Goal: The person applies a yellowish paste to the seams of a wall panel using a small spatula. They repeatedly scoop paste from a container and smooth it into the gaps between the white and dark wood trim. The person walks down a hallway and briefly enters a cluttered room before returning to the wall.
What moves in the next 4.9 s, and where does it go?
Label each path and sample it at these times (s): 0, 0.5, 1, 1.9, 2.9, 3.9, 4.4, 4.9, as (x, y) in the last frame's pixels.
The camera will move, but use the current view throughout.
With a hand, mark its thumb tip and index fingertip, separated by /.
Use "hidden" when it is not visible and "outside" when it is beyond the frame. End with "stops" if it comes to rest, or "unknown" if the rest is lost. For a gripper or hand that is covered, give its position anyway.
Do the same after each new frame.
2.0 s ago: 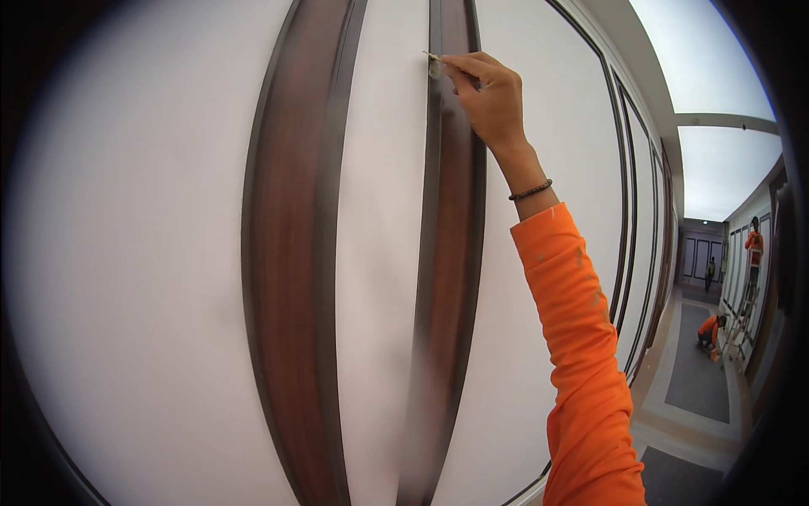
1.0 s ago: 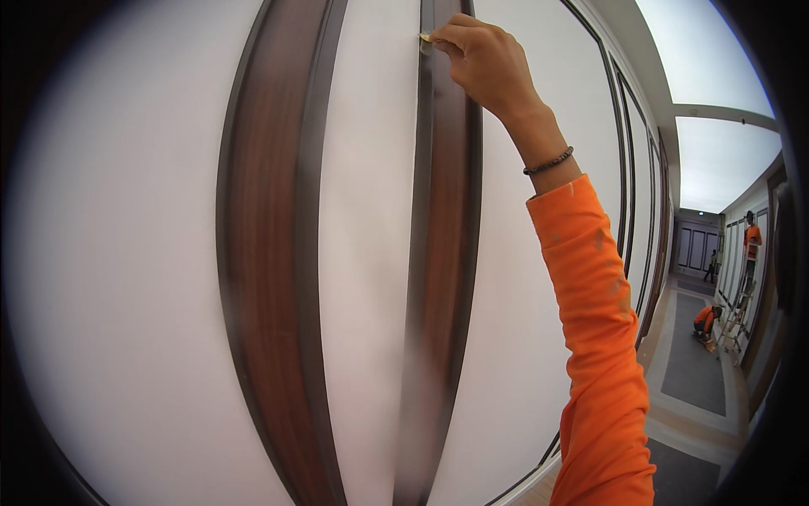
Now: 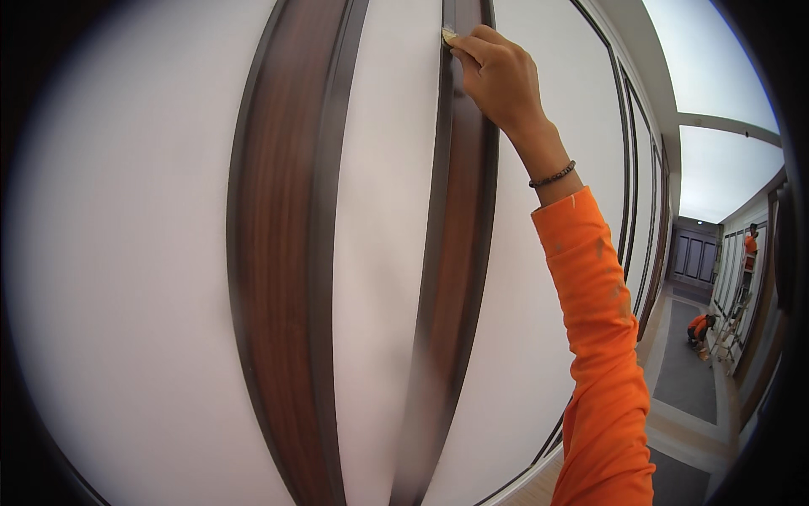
small flat spatula: (451, 39) (454, 31) (466, 53) (455, 48) (463, 44) (457, 32) (478, 37) (450, 29)
right hand: (465, 52)/(453, 47) (469, 24)/(466, 31) (476, 45)/(472, 50) (464, 56)/(458, 54) (477, 38)/(470, 46) (470, 35)/(471, 42) (491, 40)/(480, 37) (461, 28)/(465, 41)

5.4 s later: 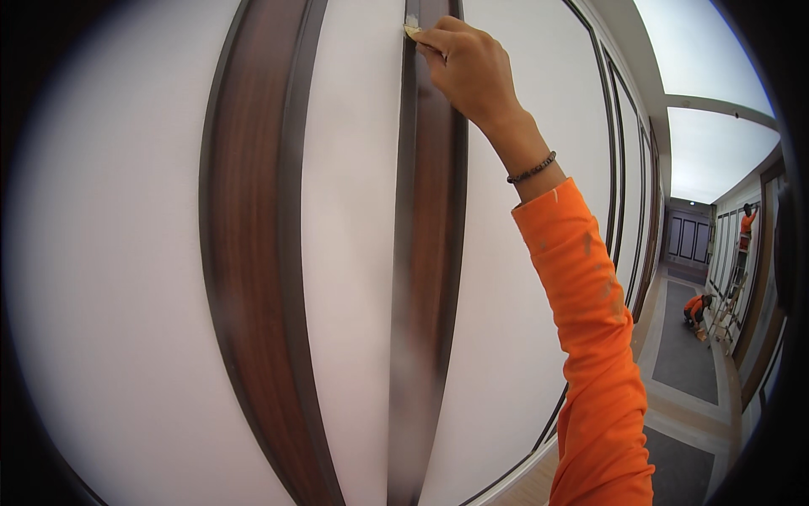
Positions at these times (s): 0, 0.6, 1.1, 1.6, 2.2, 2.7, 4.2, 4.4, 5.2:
small flat spatula: (415, 33) (434, 22) (424, 16) (427, 35) (418, 29) (424, 41) (400, 36) (404, 42) (420, 37)
right hand: (427, 45)/(418, 40) (446, 24)/(455, 38) (438, 7)/(431, 14) (440, 27)/(435, 34) (430, 19)/(427, 26) (435, 33)/(431, 39) (419, 31)/(419, 38) (424, 41)/(421, 48) (434, 32)/(431, 39)

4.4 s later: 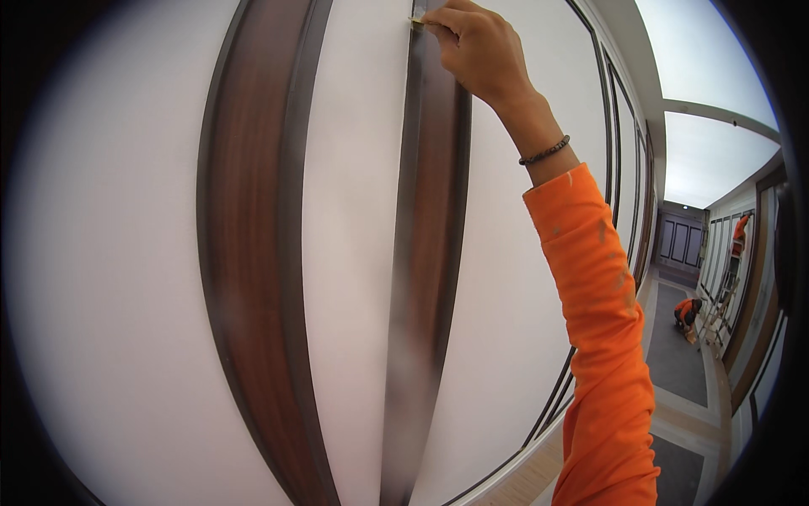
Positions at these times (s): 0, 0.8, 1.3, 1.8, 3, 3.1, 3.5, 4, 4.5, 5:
small flat spatula: (420, 22) (436, 18) (435, 31) (437, 20) outside outside (452, 19) (508, 150) (481, 496) outside
right hand: (441, 22)/(437, 29) (451, 13)/(447, 21) (449, 25)/(442, 23) (448, 12)/(441, 10) outside outside (461, 3)/(464, 8) (537, 160)/(520, 150) outside outside

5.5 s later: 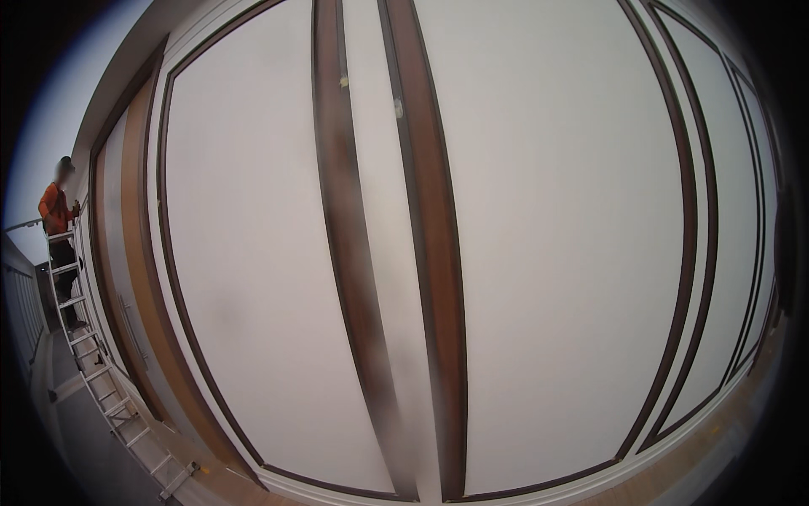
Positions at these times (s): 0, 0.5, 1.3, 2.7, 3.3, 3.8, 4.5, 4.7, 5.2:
left hand: outside outside outside (433, 484)/(468, 481) outside unknown

